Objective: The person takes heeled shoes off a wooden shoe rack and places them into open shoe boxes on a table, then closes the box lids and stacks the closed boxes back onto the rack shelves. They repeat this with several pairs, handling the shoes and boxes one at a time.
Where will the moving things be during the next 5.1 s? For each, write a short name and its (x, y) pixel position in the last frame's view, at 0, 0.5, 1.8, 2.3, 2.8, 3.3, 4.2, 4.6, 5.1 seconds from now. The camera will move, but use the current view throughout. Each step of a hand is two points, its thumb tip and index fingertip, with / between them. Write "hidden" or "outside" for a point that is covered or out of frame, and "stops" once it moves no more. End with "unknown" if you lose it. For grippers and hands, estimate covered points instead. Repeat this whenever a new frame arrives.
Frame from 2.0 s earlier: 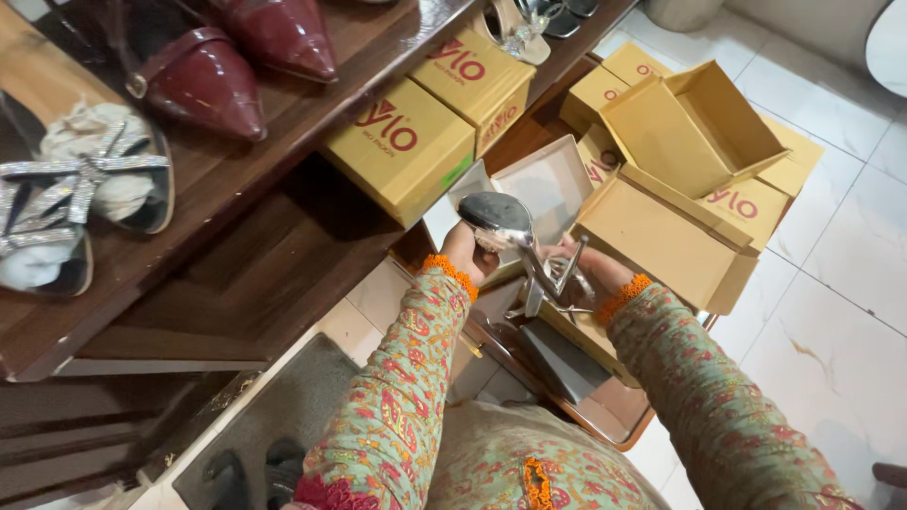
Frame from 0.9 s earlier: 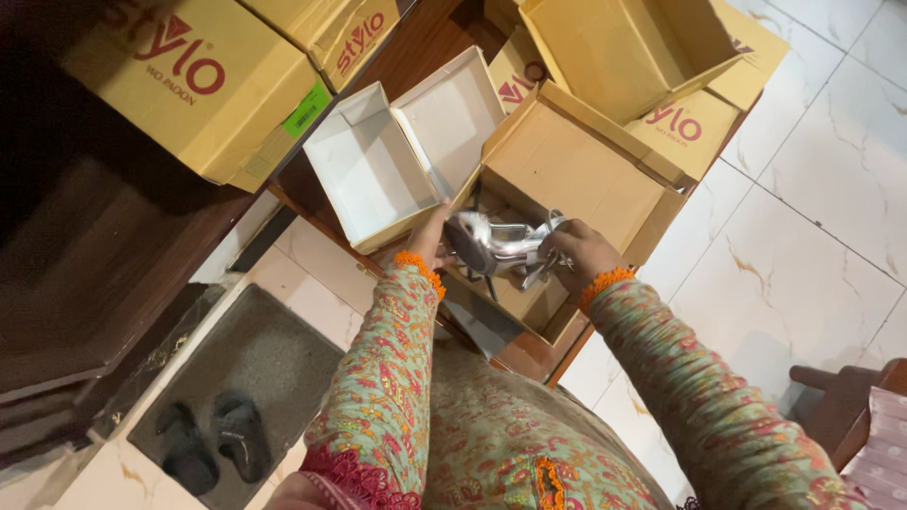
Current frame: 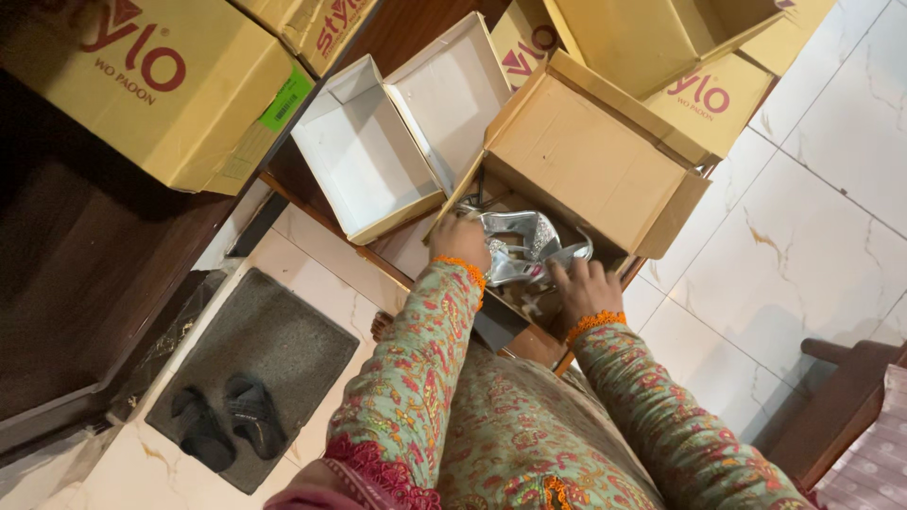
silver high-heeled sandal: (527, 266) (539, 266) (512, 284) (527, 291) (527, 291) (527, 291) hidden hidden hidden
silver high-heeled sandal: (516, 228) (514, 216) (506, 233) (508, 274) (508, 274) (508, 274) hidden hidden hidden
wide yellow Stylo shoe box: (560, 213) (560, 213) (560, 213) (557, 225) (565, 217) (523, 246) (508, 251) (511, 249) (518, 250)
left hand: (477, 243)/(477, 230) (517, 264)/(526, 247) (446, 247)/(454, 234) (470, 209)/(473, 195) (480, 204)/(478, 166) (376, 168)/(426, 180) (424, 266)/(382, 229) (447, 251)/(419, 253) (428, 252)/(430, 261)
right hand: (571, 286)/(552, 259) (581, 278)/(572, 262) (574, 282)/(559, 270) (644, 243)/(688, 228) (643, 250)/(647, 236) (653, 239)/(639, 230) (560, 297)/(582, 288) (558, 272)/(568, 276) (588, 271)/(590, 259)

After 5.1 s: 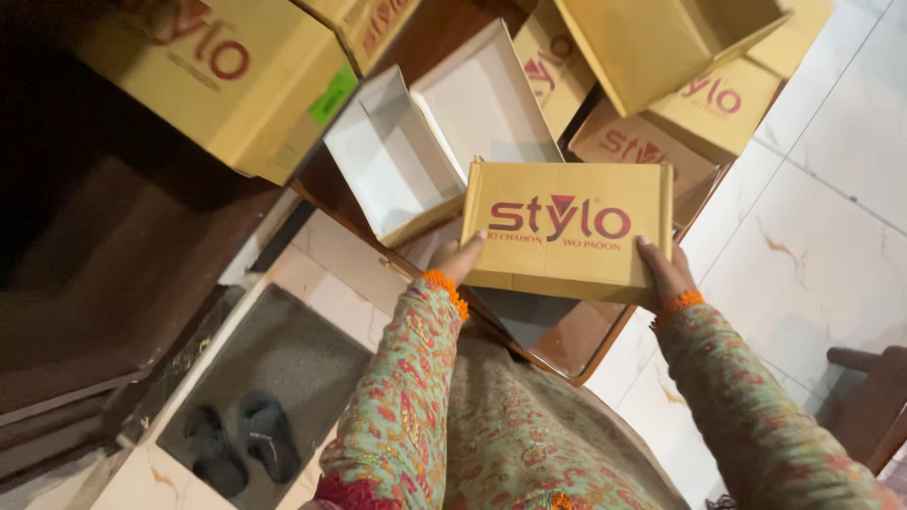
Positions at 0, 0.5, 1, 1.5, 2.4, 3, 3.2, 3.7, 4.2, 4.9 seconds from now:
wide yellow Stylo shoe box: (567, 229) (555, 165) (260, 224) (86, 287) (77, 287) (78, 277) (81, 276) (72, 279) (68, 284) (59, 289)
yellow Stylo shoe box with green sticker: (227, 78) (227, 78) (227, 78) (227, 78) (227, 78) (242, 69) (251, 65) (255, 70) (204, 130) (199, 135)
narrow yellow Stylo shoe box: (366, 25) (366, 25) (366, 25) (366, 25) (366, 25) (366, 25) (366, 25) (366, 25) (366, 25) outside
left hand: (483, 230)/(479, 244) (384, 158)/(412, 141) (59, 320)/(104, 277) (98, 364)/(128, 336) (173, 317)/(155, 271) (140, 297)/(114, 251) (155, 299)/(110, 250) (167, 291)/(106, 250) (173, 294)/(98, 252) (226, 198)/(201, 169)
right hand: (645, 237)/(641, 231) (684, 221)/(664, 199) (405, 226)/(415, 204) (168, 319)/(198, 274) (262, 316)/(208, 279) (275, 100)/(284, 53) (287, 91)/(310, 9) (269, 59)/(293, 23) (241, 119)/(227, 57) outside

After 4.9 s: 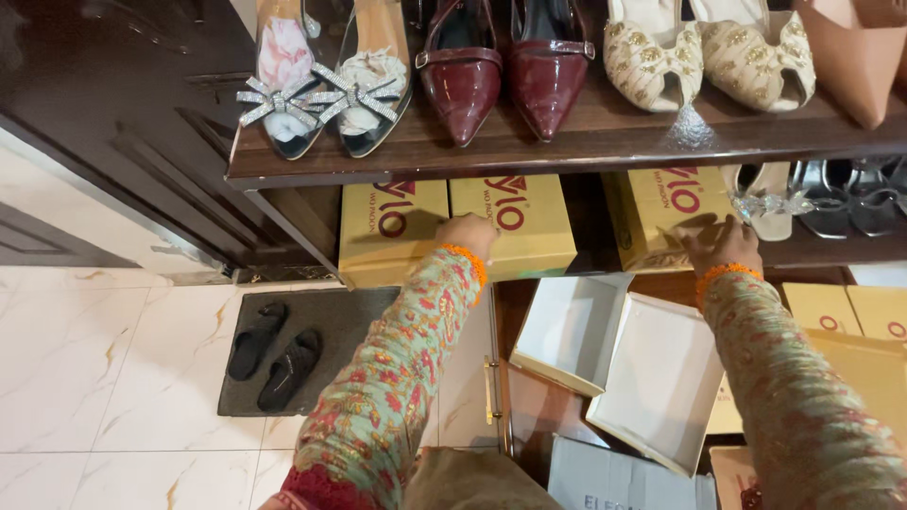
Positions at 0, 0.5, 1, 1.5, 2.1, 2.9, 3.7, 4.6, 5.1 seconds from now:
yellow Stylo shoe box with green sticker: (513, 224) (517, 223) (514, 222) (513, 222) (491, 211) stops
narrow yellow Stylo shoe box: (677, 213) (666, 215) (614, 218) (615, 219) (602, 206) stops
left hand: (489, 261)/(493, 237) (486, 255)/(492, 231) (481, 255)/(491, 230) (495, 245)/(507, 219) (507, 321)/(535, 293) (530, 471)/(570, 439) (608, 488)/(628, 442) (747, 465)/(728, 450) (725, 487)/(709, 459)
right hand: (675, 237)/(731, 214) (650, 244)/(665, 213) (599, 254)/(668, 202) (604, 256)/(672, 196) (540, 347)/(552, 293) outside/(625, 479) outside/(768, 508) (819, 474)/(805, 450) (822, 485)/(824, 459)

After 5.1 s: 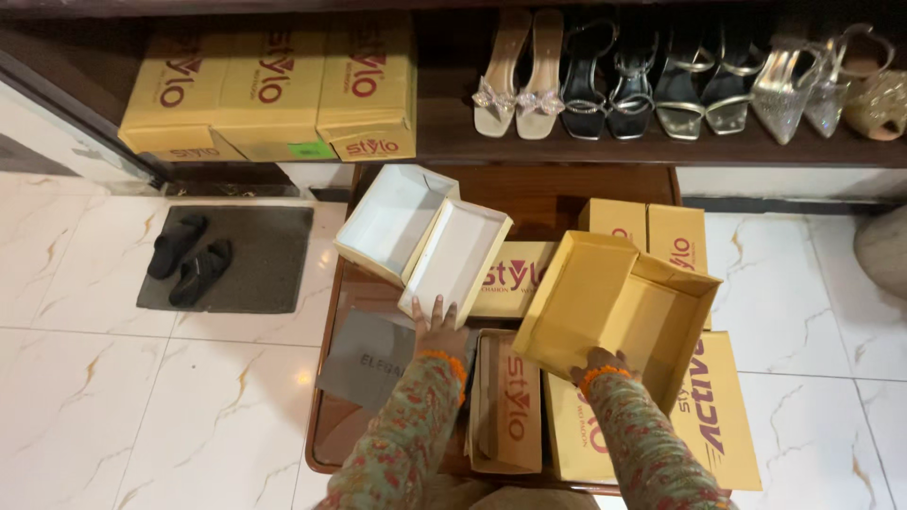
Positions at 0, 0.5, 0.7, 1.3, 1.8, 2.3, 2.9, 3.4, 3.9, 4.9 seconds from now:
black sandal with gold straps: (680, 88) (680, 88) (680, 88) (680, 88) (680, 88) (680, 88) (680, 88) (680, 88) (666, 104) (705, 179)
black sandal with gold straps: (728, 88) (728, 88) (728, 88) (728, 88) (728, 88) (728, 88) (728, 88) (728, 88) (715, 100) (755, 170)
left hand: (460, 352)/(463, 334) (462, 288)/(466, 276) (485, 318)/(507, 291) (525, 335)/(517, 319) (617, 358)/(614, 342) (627, 290)/(630, 263) (633, 217)/(634, 171) (632, 189)/(628, 157) (632, 191)/(626, 163) (690, 199)/(685, 205)
right hand: (570, 369)/(588, 353) (570, 314)/(584, 283) (581, 354)/(595, 324) (614, 356)/(620, 320) (744, 370)/(745, 332) (752, 318)/(747, 284) (707, 226)/(717, 193) (658, 155)/(674, 128) (644, 154)/(673, 121) (674, 261)/(692, 218)

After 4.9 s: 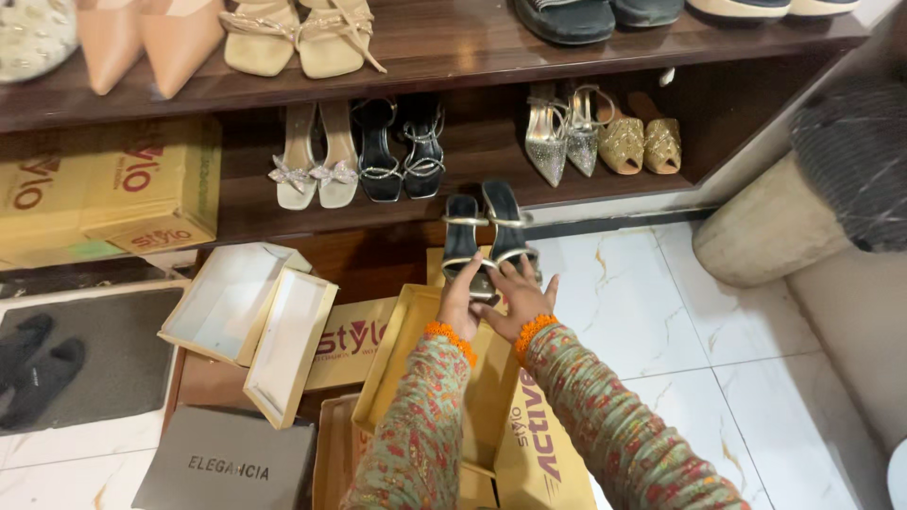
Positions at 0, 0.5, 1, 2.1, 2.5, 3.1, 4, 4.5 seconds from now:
black sandal with gold straps: (465, 244) (469, 325) (395, 375) (391, 359) (406, 364) (464, 366) (487, 397) (490, 382)
black sandal with gold straps: (507, 229) (515, 348) (499, 375) (470, 374) (471, 377) (470, 373) stops
left hand: (477, 256)/(480, 260) (481, 330)/(485, 325) (415, 368)/(416, 364) (408, 391)/(413, 384) (412, 401)/(414, 392) (474, 370)/(498, 381) (495, 397)/(489, 384) (461, 351)/(481, 379)
right hand: (478, 314)/(491, 269) (519, 355)/(501, 330) (506, 366)/(508, 335) (450, 432)/(469, 393) (460, 441)/(474, 391) (508, 397)/(522, 365) (522, 352)/(545, 357) (485, 408)/(517, 388)

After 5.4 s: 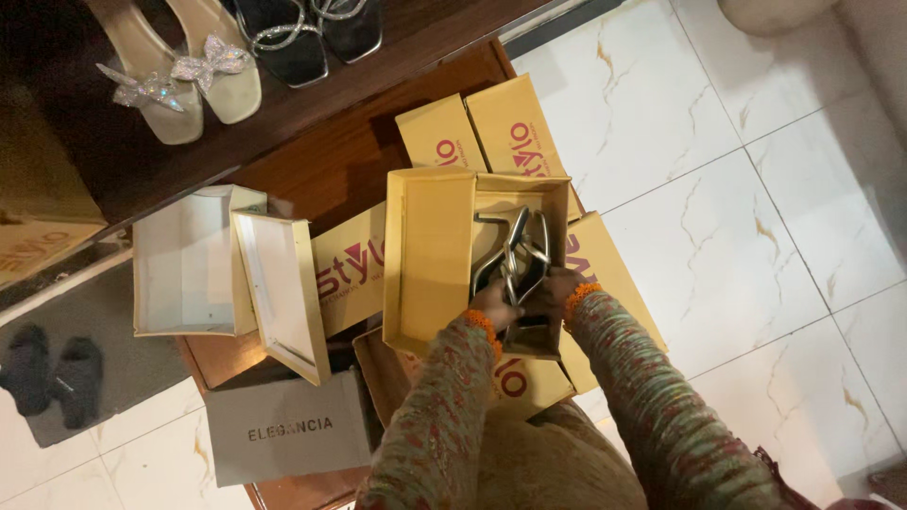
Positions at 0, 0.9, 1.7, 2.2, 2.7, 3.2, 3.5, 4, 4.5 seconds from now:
yellow Stylo shoe box with hinged lid: (476, 264) (476, 258) (506, 254) (520, 263) (521, 261) (516, 280) stops
left hand: (529, 307)/(515, 273) (417, 299)/(376, 286) (478, 251)/(499, 274) (518, 272)/(510, 252) (497, 290)/(483, 271) (426, 259)/(391, 225) (361, 275)/(320, 247) (400, 316)/(384, 288) (438, 244)/(424, 201)
right hand: (537, 294)/(540, 273) (543, 281)/(540, 265) (566, 262)/(549, 261) (554, 277)/(558, 263) (550, 270)/(547, 269) (485, 213)/(495, 148) (469, 243)/(469, 189) (477, 281)/(485, 222) (500, 230)/(504, 163)

